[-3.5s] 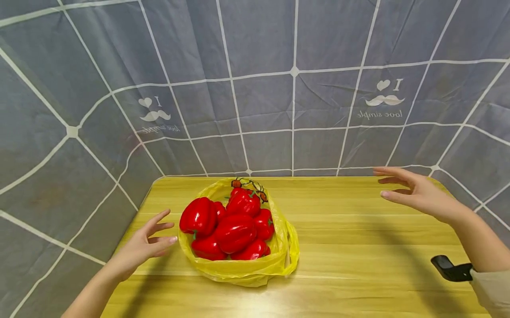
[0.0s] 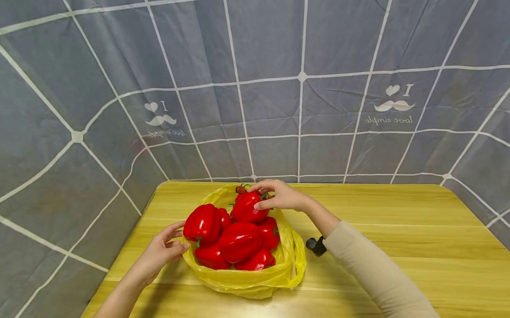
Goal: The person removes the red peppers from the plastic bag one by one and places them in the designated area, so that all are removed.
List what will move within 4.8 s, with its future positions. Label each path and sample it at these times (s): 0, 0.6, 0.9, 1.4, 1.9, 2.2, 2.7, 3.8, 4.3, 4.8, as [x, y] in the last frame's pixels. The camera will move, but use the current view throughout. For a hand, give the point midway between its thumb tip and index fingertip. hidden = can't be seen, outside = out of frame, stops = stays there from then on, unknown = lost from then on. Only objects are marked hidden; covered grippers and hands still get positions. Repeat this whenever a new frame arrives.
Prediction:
red bell pepper: [249, 208] [263, 194] [270, 190] [282, 192] [294, 196] [302, 201] [315, 210] [324, 207] [317, 198] [314, 194]
right hand: [249, 200] [265, 186] [272, 182] [285, 186] [298, 190] [306, 195] [319, 204] [330, 202] [321, 197] [316, 194]

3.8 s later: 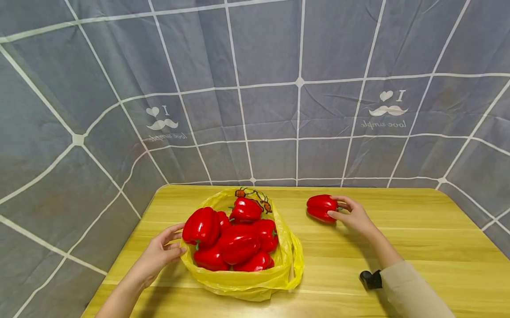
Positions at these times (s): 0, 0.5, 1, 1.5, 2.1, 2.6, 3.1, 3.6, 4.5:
red bell pepper: [322, 208] [315, 200] [312, 196] [312, 195] stops
right hand: [328, 205] [319, 200] [315, 197] [315, 196] [318, 194] [309, 196] [291, 212] [270, 225] [248, 234]

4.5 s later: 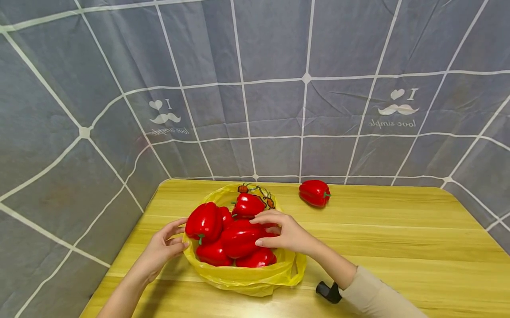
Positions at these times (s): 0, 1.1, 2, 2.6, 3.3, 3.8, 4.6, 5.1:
red bell pepper: [242, 238] [242, 239] [249, 233] [273, 216] [315, 213] [335, 212] [358, 212] [358, 206]
right hand: [250, 234] [247, 236] [256, 230] [281, 217] [323, 213] [343, 212] [365, 213] [366, 206]

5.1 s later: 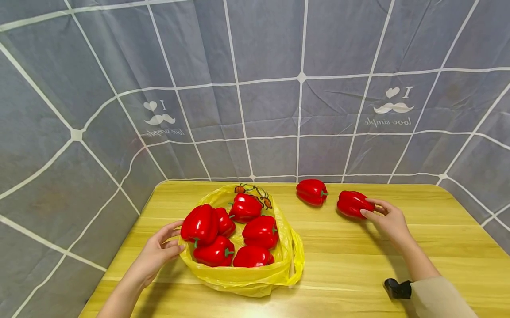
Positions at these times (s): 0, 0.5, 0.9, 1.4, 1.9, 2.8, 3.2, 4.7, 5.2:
red bell pepper: [355, 205] [348, 195] [343, 191] stops
right hand: [363, 205] [355, 198] [348, 194] [346, 192] [347, 193] [339, 182] [319, 183] [228, 198] [209, 210]

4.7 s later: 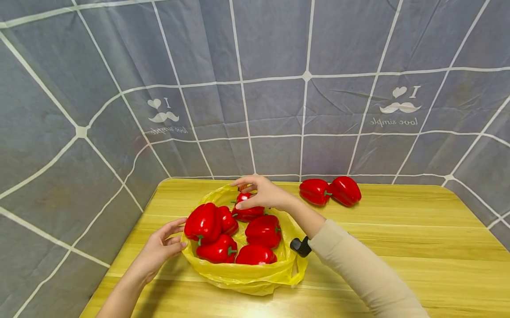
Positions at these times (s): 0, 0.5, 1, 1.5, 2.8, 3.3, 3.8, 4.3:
red bell pepper: [203, 223] [203, 223] [204, 224] [204, 224] [205, 224] [211, 216] [227, 202] [253, 183]
right hand: [231, 197] [212, 208] [203, 218] [200, 221] [202, 220] [211, 213] [228, 199] [257, 181]

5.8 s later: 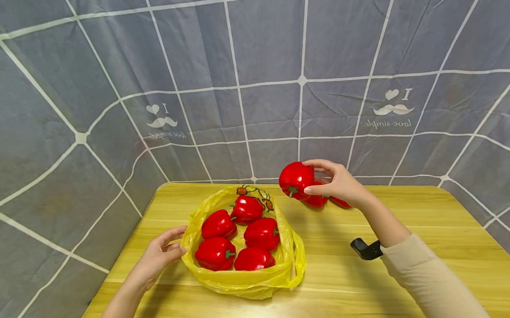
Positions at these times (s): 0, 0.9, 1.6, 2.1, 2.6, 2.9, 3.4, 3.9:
red bell pepper: [297, 180] [332, 186] [350, 199] [364, 207] [371, 214] [373, 215] [375, 209] [376, 202]
right hand: [302, 178] [336, 185] [357, 197] [370, 205] [376, 211] [379, 210] [382, 206] [382, 200]

